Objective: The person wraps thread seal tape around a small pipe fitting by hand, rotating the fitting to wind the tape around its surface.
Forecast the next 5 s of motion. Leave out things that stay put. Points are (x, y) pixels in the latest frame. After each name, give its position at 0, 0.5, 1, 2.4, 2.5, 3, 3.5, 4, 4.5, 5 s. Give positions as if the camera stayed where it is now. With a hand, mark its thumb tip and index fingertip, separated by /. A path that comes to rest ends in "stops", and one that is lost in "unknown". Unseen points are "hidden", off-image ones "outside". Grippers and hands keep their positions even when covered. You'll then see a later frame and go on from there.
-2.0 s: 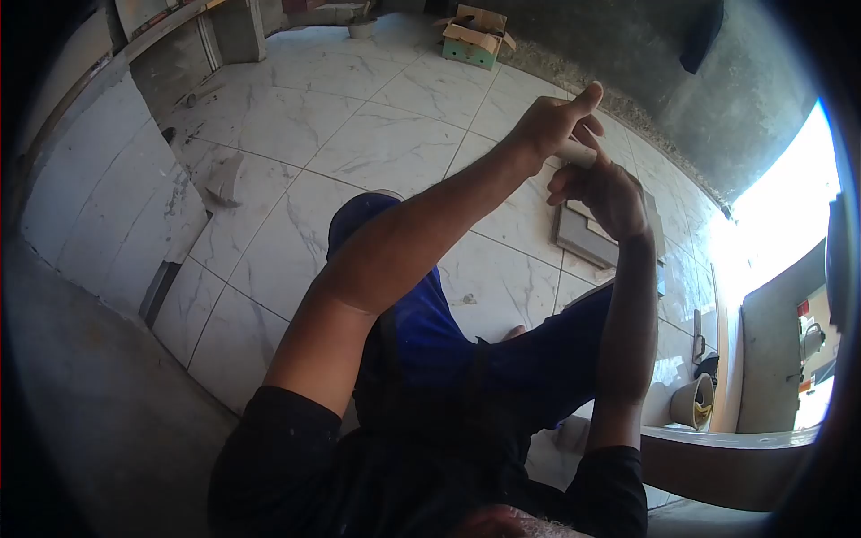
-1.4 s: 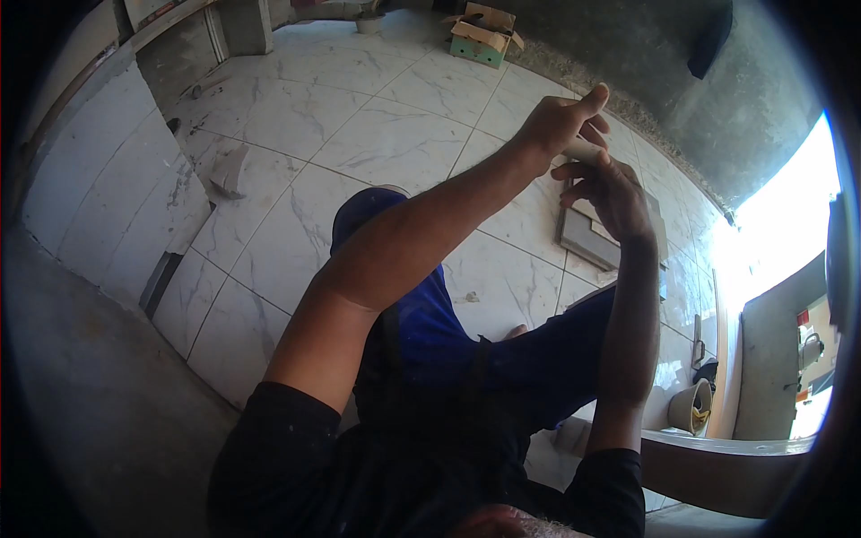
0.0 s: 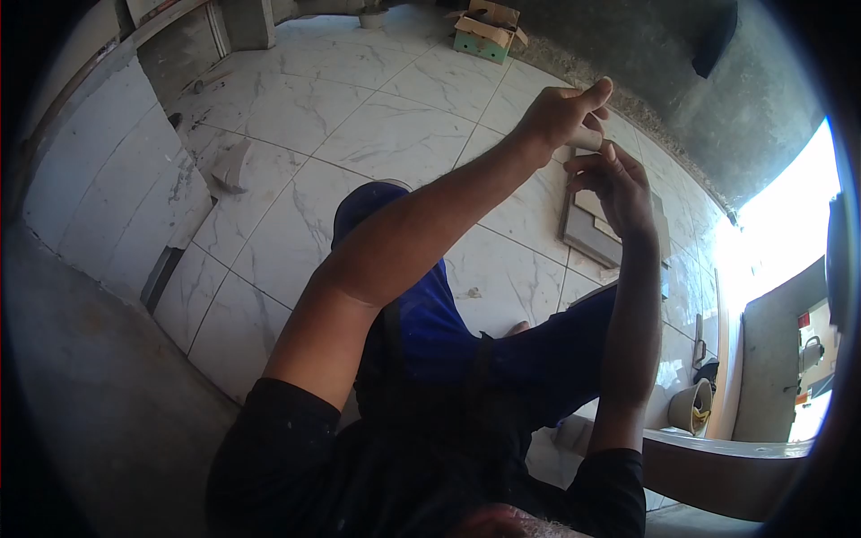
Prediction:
small white pipe fitting: (584, 139) (583, 141) (582, 141) (585, 138) (585, 137) (607, 133) (562, 183) (563, 182) (562, 183) (565, 163)
right hand: (609, 146)/(580, 145) (593, 160)/(573, 149) (563, 187)/(569, 140) (579, 165)/(572, 140) (597, 147)/(577, 139) (632, 135)/(606, 134) (572, 183)/(567, 192) (570, 179)/(567, 191) (570, 181)/(568, 192) (578, 158)/(570, 169)

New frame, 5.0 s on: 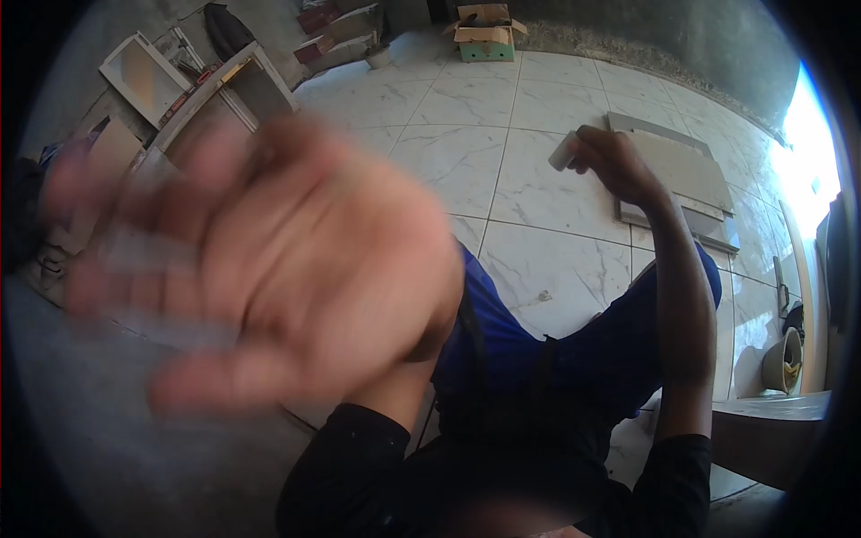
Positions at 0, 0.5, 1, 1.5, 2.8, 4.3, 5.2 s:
small white pipe fitting: (565, 152) (592, 116) (585, 117) (579, 120) (576, 115) (580, 116) (572, 109)
left hand: (159, 400)/(93, 311) (575, 69)/(573, 69) (565, 70)/(589, 83) (556, 69)/(586, 89) (563, 63)/(583, 95) (562, 67)/(588, 90) (559, 61)/(575, 77)
right hand: (573, 143)/(574, 155) (613, 102)/(593, 116) (605, 107)/(580, 114) (595, 113)/(574, 123) (593, 111)/(581, 132) (605, 106)/(589, 121) (621, 96)/(604, 91)

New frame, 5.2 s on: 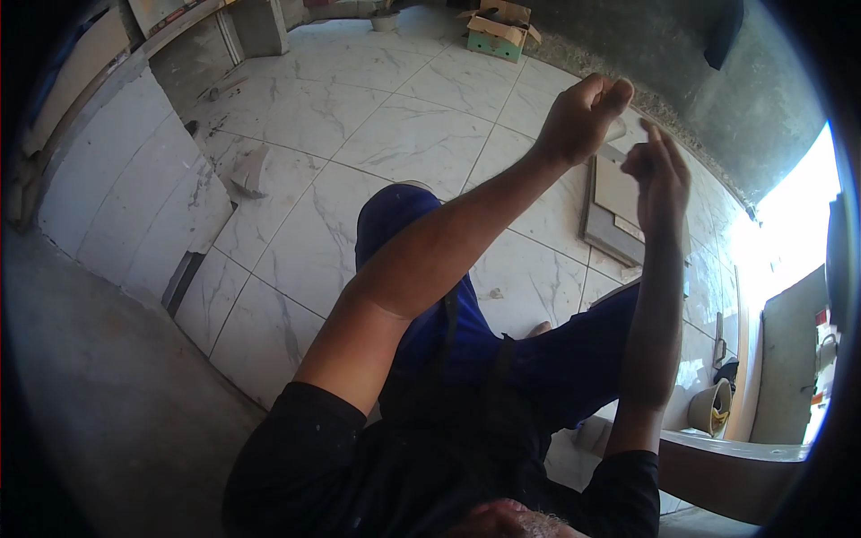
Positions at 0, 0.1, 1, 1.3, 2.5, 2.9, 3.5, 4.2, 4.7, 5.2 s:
small white pipe fitting: (612, 129) (605, 120) (593, 110) (590, 107) (606, 132) (608, 136) (608, 132) (610, 141) (603, 140) (603, 144)
left hand: (625, 85)/(621, 101) (606, 68)/(614, 96) (567, 45)/(601, 89) (563, 42)/(602, 85) (605, 69)/(619, 111) (622, 86)/(620, 116) (614, 75)/(620, 111) (632, 98)/(637, 113) (635, 108)/(630, 98) (637, 120)/(636, 108)
right hand: (656, 135)/(639, 124) (675, 138)/(665, 124) unknown

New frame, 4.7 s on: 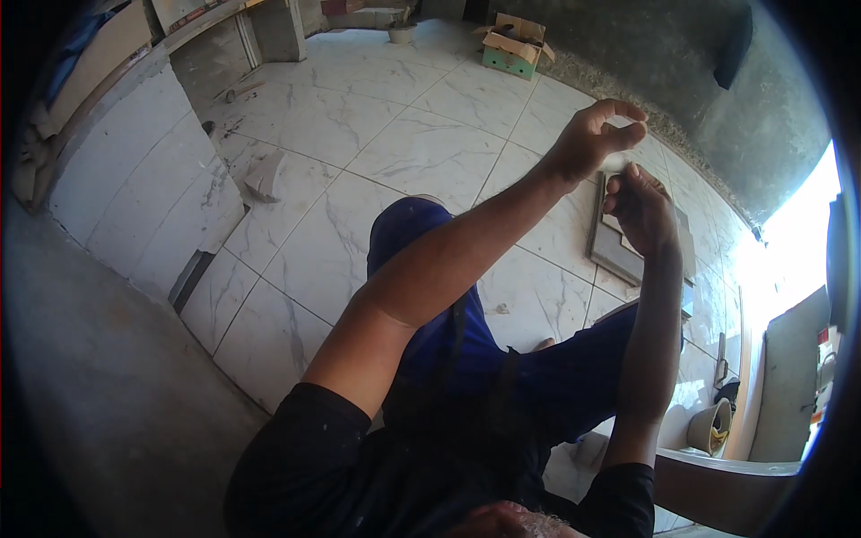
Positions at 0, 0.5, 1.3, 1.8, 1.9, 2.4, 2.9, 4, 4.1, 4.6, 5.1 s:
left hand: (645, 134)/(641, 123) (647, 145)/(646, 133) (639, 173)/(647, 143) (630, 174)/(647, 147) (627, 172)/(644, 148) (634, 173)/(649, 153) (638, 168)/(649, 156) (637, 163)/(648, 152) stops

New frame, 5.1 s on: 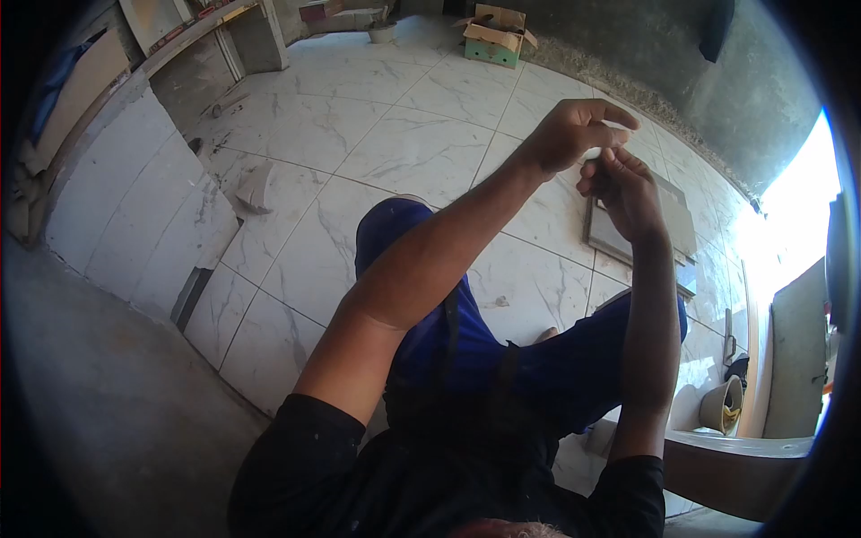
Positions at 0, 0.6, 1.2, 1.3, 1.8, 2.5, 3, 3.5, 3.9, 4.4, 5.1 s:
left hand: (620, 139)/(631, 129) (597, 87)/(605, 123) (593, 86)/(602, 122) (593, 85)/(600, 121) (591, 84)/(599, 126) (588, 87)/(601, 133) stops

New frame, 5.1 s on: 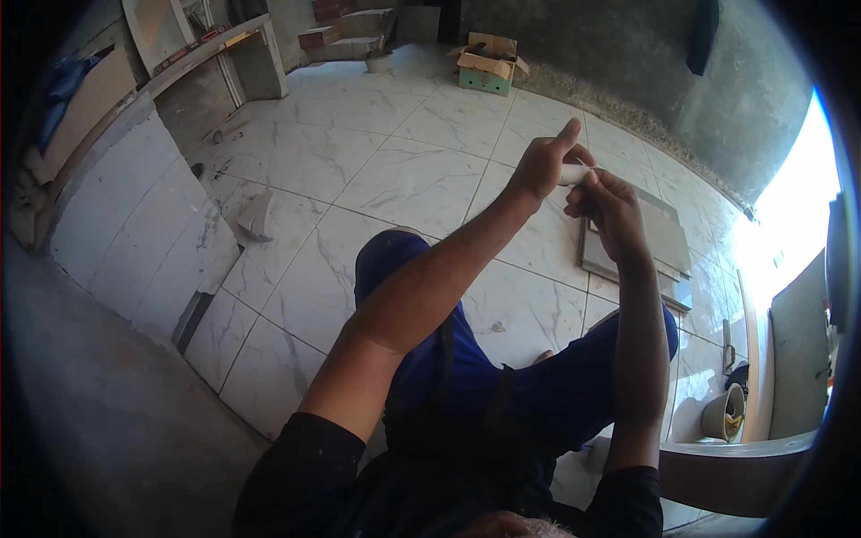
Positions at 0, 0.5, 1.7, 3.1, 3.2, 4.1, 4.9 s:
left hand: (572, 121)/(588, 165) (573, 122)/(589, 166) (571, 121)/(588, 165) (573, 113)/(586, 152) (575, 115)/(588, 155) (563, 106)/(580, 143) (562, 107)/(584, 149)

